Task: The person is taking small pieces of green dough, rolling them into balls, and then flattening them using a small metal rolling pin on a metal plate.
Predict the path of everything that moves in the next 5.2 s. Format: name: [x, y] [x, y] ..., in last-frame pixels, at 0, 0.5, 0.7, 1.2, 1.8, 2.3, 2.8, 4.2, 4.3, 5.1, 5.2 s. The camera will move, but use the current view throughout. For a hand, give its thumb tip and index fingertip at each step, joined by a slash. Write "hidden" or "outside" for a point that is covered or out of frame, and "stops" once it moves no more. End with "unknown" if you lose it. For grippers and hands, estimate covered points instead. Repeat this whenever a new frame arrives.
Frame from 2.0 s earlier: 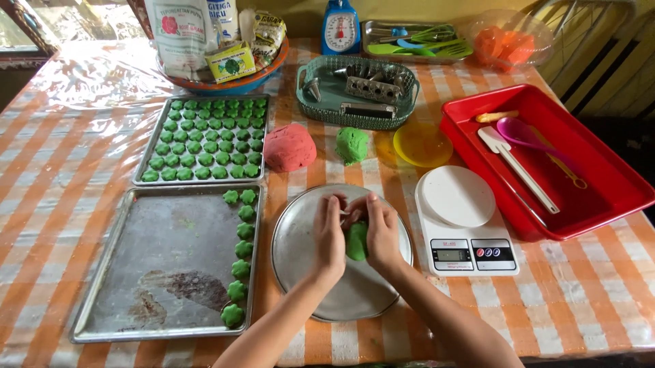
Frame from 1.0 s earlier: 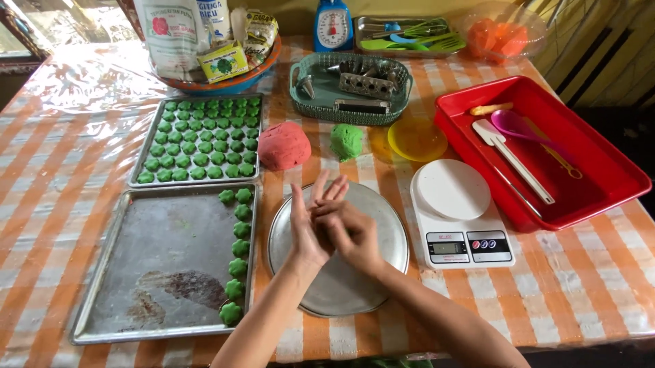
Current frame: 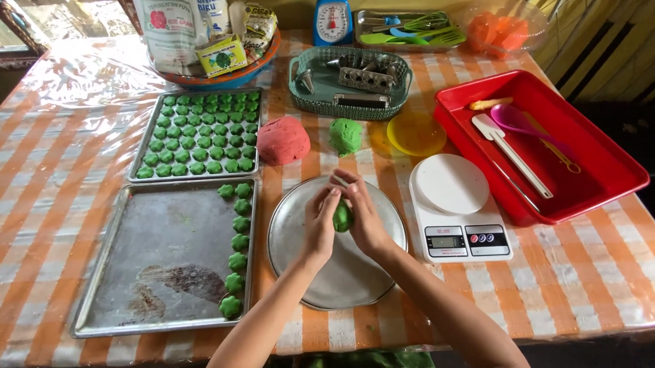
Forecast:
smooth green dough piece: [342, 216] [337, 211] [341, 208] [338, 215] [345, 230] [344, 227] [342, 212] [337, 220] stops
left hand: [337, 186]/[349, 196] [330, 184]/[329, 192] [331, 183]/[335, 190] [332, 184]/[339, 199] [342, 185]/[353, 207] [331, 182]/[342, 194] [361, 194]/[355, 191] [346, 291]/[311, 240] [348, 290]/[312, 239] [345, 290]/[311, 240] [343, 289]/[315, 235]
right hand: [354, 185]/[340, 171] [337, 191]/[328, 184] [350, 189]/[340, 188] [345, 198]/[339, 205] [358, 190]/[343, 185] [357, 184]/[347, 189] [360, 180]/[351, 182] [310, 206]/[309, 184] [298, 204]/[298, 177] [277, 237]/[273, 194] [290, 268]/[285, 217]

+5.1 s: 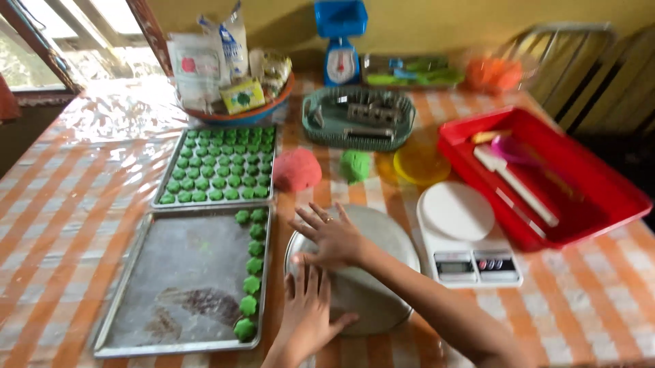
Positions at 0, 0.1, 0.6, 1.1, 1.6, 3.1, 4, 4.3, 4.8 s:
smooth green dough piece: [349, 245] [349, 245] [352, 244] [367, 246] hidden hidden [377, 247] [360, 226] [378, 236]
right hand: [291, 260]/[287, 220] [304, 290]/[299, 242] [317, 229]/[310, 201] [350, 229]/[359, 197] [318, 275]/[318, 227] [315, 267]/[315, 219] [363, 268]/[366, 212] [326, 205]/[331, 167] [367, 226]/[371, 207]

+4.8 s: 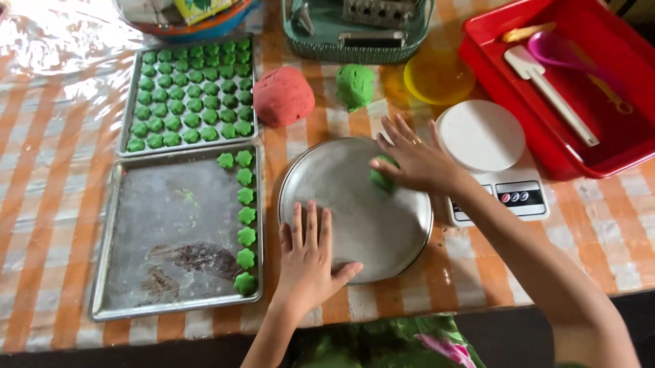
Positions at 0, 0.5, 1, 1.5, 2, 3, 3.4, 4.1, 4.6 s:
smooth green dough piece: [384, 173] [375, 174] [367, 174] [359, 175] [376, 187] [370, 178] [367, 173] [353, 206] hidden
right hand: [371, 163]/[375, 138] [346, 261]/[336, 196] [301, 223]/[296, 164] [320, 152]/[323, 115] [353, 161]/[355, 132] [313, 227]/[300, 203] [349, 190]/[350, 161] [347, 215]/[336, 181] [320, 225]/[308, 189]

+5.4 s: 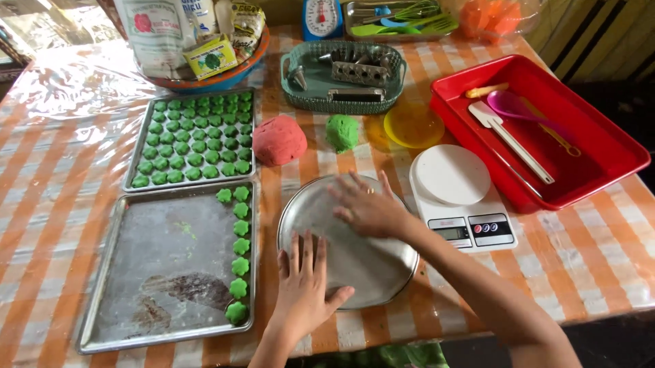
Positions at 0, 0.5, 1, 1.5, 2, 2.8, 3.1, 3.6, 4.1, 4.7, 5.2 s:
smooth green dough piece: hidden [341, 225] [346, 221] [350, 220] [337, 192] [339, 211] [336, 210] [336, 210] [336, 210] [330, 203] [331, 189]
metal rolling pin: [513, 169] [513, 169] [510, 168] [485, 124] [493, 106] [367, 148] [337, 196] [340, 203] [344, 223] [335, 194] [335, 177]
round metal plate: [348, 241] [346, 241] [344, 236] [344, 236] [344, 236] [344, 236] [344, 236] [344, 236] [344, 236] [337, 224] [335, 211]
left hand: [352, 287]/[322, 239] [350, 287]/[319, 239] [354, 292]/[327, 237] [371, 256]/[371, 212] [333, 175]/[332, 181] [331, 227]/[333, 218] [307, 203]/[304, 173] [310, 216]/[309, 186] [322, 257]/[315, 222] [322, 181]/[311, 168] [316, 162]/[306, 173]
right hand: [334, 209]/[326, 186] [324, 194]/[309, 173] [515, 161]/[500, 151] [508, 157]/[516, 145] [511, 147]/[523, 140] [415, 179]/[421, 157] [373, 208]/[375, 190] [370, 204]/[367, 189] [372, 232]/[371, 209] [342, 178]/[350, 174] [352, 146]/[363, 162]

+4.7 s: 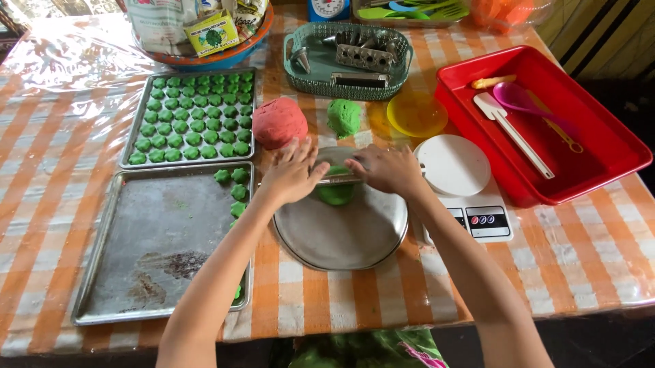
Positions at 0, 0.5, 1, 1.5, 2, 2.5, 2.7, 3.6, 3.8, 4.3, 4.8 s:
smooth green dough piece: [335, 186] [335, 173] [335, 171] [339, 182] [340, 186] [339, 190] [340, 187] stops
metal rolling pin: [340, 178] [340, 160] [341, 165] [344, 184] [346, 211] [342, 185] [342, 176] [341, 158] [341, 162] [342, 173] [344, 190]
round metal plate: [340, 208] [338, 195] [337, 195] [339, 205] [342, 206] [343, 207] [343, 204] [355, 208] stops
left hand: [328, 164]/[316, 150] [321, 145]/[311, 156] [317, 145]/[313, 155] [326, 187]/[314, 165] [338, 281]/[315, 210] [331, 184]/[316, 159] [330, 163]/[317, 162] [326, 127]/[306, 145] [328, 140]/[310, 164] [340, 209]/[324, 162] [326, 263]/[325, 188]
right hand: [348, 161]/[356, 158] [359, 130]/[369, 147] [361, 149]/[367, 153] [363, 184]/[365, 169] [385, 234]/[369, 208] [350, 177]/[352, 156] [350, 160]/[351, 154] [352, 129]/[364, 141] [352, 136]/[364, 149] [352, 166]/[358, 161] [356, 242]/[362, 179]

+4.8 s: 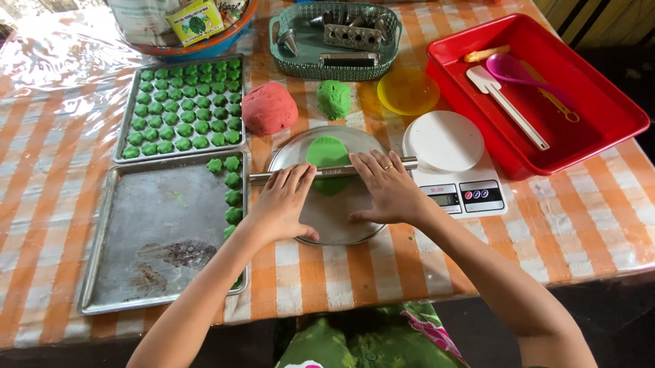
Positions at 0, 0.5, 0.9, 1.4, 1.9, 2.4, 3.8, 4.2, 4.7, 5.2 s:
smooth green dough piece: [329, 165] [329, 165] [331, 166] [330, 171] [341, 115] [342, 160] [337, 177] stops
metal rolling pin: [334, 171] [336, 184] [341, 195] [336, 218] [334, 219] [334, 237] [338, 169] [337, 176] [339, 188] [342, 203]
left hand: [319, 243]/[315, 169] [318, 244]/[317, 194] [332, 143]/[336, 125] [331, 151]/[330, 146] [344, 101]/[342, 94] [339, 169]/[339, 149] [326, 229]/[318, 166] [322, 260]/[318, 178] [322, 258]/[314, 185] [320, 258]/[316, 211]
right hand: [347, 221]/[352, 159] [353, 220]/[356, 182] [367, 200]/[355, 191] [371, 210]/[358, 205] [374, 209]/[357, 203] [366, 218]/[360, 215] [355, 229]/[353, 160] [374, 251]/[357, 168] [369, 246]/[364, 171] [377, 241]/[375, 207]

